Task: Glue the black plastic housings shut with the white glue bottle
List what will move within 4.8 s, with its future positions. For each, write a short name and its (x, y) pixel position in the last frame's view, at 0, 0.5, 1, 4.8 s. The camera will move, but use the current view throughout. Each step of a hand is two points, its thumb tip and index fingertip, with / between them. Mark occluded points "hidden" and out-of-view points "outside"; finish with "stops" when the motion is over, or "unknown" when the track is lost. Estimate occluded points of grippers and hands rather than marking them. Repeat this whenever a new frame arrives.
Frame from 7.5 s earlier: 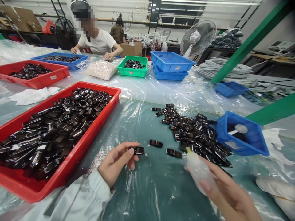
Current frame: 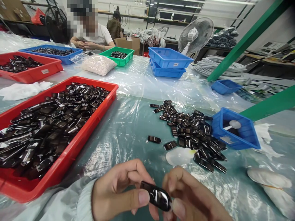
black plastic housing: (154, 139) (154, 139) (154, 139) (148, 176)
left hand: (154, 193)/(154, 188) (150, 191)/(148, 190) (121, 138)/(124, 123) (157, 183)/(152, 178)

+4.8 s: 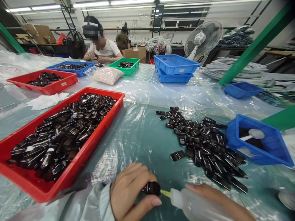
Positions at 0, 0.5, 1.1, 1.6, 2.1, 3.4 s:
white glue bottle with yellow nozzle: hidden hidden (187, 170) (169, 159) stops
black plastic housing: (151, 188) (152, 194) (143, 167) (140, 162) (145, 170) (158, 202)
left hand: (161, 198)/(156, 192) (164, 208)/(159, 193) (142, 159)/(142, 182) (139, 157)/(146, 172) (147, 170)/(155, 167) (160, 205)/(170, 197)

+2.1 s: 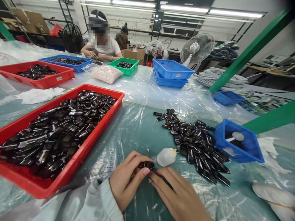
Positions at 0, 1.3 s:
black plastic housing: (146, 166) (159, 193)
left hand: (147, 166)/(154, 164) (160, 197)/(168, 190)
right hand: (160, 182)/(148, 176) (168, 205)/(168, 189)

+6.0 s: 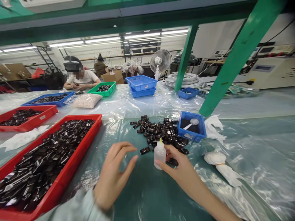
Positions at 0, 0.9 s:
white glue bottle with yellow nozzle: (160, 155) (155, 165)
black plastic housing: (145, 150) (125, 174)
left hand: (134, 160)/(133, 151) (127, 162)/(133, 171)
right hand: (156, 158)/(156, 151) (152, 168)/(153, 159)

